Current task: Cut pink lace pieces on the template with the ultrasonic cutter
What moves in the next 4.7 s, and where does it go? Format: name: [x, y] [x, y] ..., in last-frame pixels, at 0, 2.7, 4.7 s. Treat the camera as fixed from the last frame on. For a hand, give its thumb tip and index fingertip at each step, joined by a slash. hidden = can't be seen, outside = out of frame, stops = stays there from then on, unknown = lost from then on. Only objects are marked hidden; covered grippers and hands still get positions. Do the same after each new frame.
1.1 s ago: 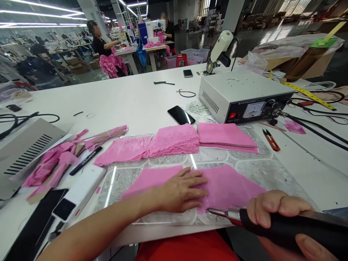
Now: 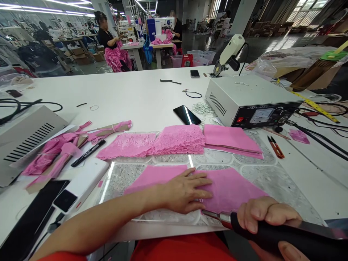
black handheld ultrasonic cutter: [291, 236] [204, 200] [132, 207]
left hand: [205, 209]/[211, 198] [138, 196]/[148, 191] [151, 188]/[155, 180]
right hand: [285, 238]/[273, 227] [203, 198]/[203, 184] [124, 207]/[127, 194]

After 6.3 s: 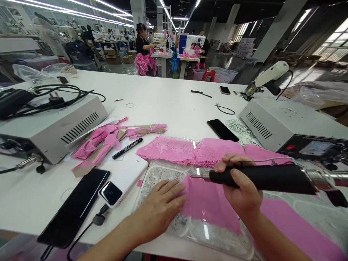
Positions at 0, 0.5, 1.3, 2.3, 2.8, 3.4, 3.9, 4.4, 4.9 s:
black handheld ultrasonic cutter: [266, 178] [289, 175] [268, 171] [257, 169] [343, 189] outside [347, 191] outside outside
left hand: [180, 206]/[188, 200] [187, 202]/[195, 193] [185, 204]/[195, 192] [185, 203]/[195, 193] [184, 200]/[195, 191] [183, 200]/[195, 188] [183, 200]/[194, 187] [184, 201]/[194, 189] [183, 202]/[193, 190]
right hand: [232, 169]/[233, 165] [249, 164]/[252, 157] [235, 165]/[235, 160] [219, 164]/[222, 162] [295, 179]/[293, 172] [305, 179]/[300, 173] [300, 178]/[297, 175] [325, 197]/[318, 190] [324, 203]/[318, 195]

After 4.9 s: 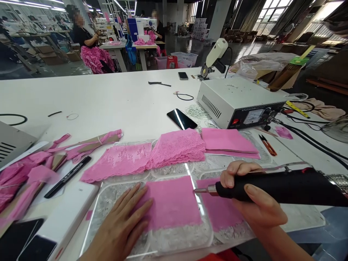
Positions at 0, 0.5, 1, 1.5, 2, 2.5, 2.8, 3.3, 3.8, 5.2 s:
black handheld ultrasonic cutter: [283, 186] [273, 182] [282, 199] [283, 199] [264, 182] [230, 176] [230, 177] [228, 175] [206, 176] [161, 192]
left hand: [143, 220]/[153, 201] [143, 219]/[152, 200] [144, 218]/[153, 201] [144, 217]/[154, 203] [135, 223]/[148, 205] [134, 224]/[147, 209] [134, 225]/[147, 210] [134, 225]/[147, 210] [135, 227]/[147, 212] [129, 260]/[135, 239]
right hand: [246, 183]/[242, 176] [238, 179]/[236, 173] [253, 196]/[246, 186] [247, 197]/[243, 190] [233, 177]/[229, 170] [205, 172]/[203, 166] [206, 173]/[204, 166] [205, 172]/[204, 168] [185, 173]/[184, 168] [146, 190]/[147, 186]

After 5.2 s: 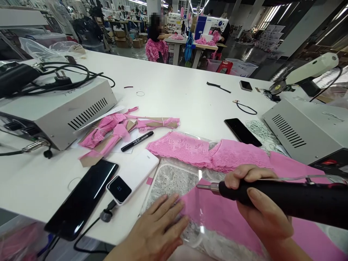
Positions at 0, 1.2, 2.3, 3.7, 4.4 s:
black handheld ultrasonic cutter: [288, 199] [258, 216] outside outside outside
left hand: [178, 234]/[188, 220] [173, 240]/[185, 224] [274, 243]/[279, 239] [293, 254]/[284, 231] [280, 247]/[283, 229]
right hand: [251, 186]/[250, 182] [229, 208]/[227, 199] outside outside outside

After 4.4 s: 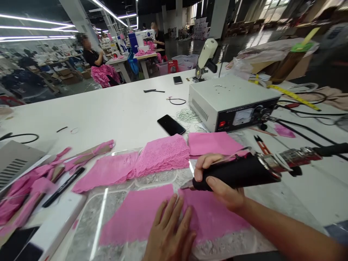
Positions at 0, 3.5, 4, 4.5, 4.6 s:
black handheld ultrasonic cutter: [242, 173] outside outside outside outside
right hand: [209, 175]/[208, 169] [342, 201]/[333, 191] [331, 198]/[324, 191] [301, 185]/[298, 180] [301, 185]/[297, 181]

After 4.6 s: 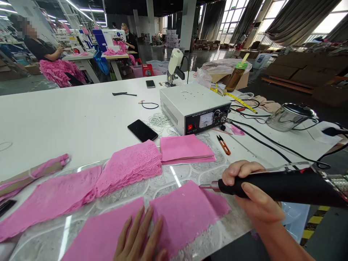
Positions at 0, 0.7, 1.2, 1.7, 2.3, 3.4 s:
black handheld ultrasonic cutter: [280, 186] [249, 185] [236, 186] [221, 191] [216, 203] [208, 221]
left hand: [155, 237]/[161, 219] [163, 244]/[162, 221] [167, 246]/[163, 223] [167, 247]/[162, 223] outside/[162, 252] outside
right hand: [245, 182]/[243, 178] [218, 184]/[217, 177] [213, 184]/[213, 178] [198, 190]/[197, 184] [196, 202]/[196, 192] [183, 226]/[182, 216]

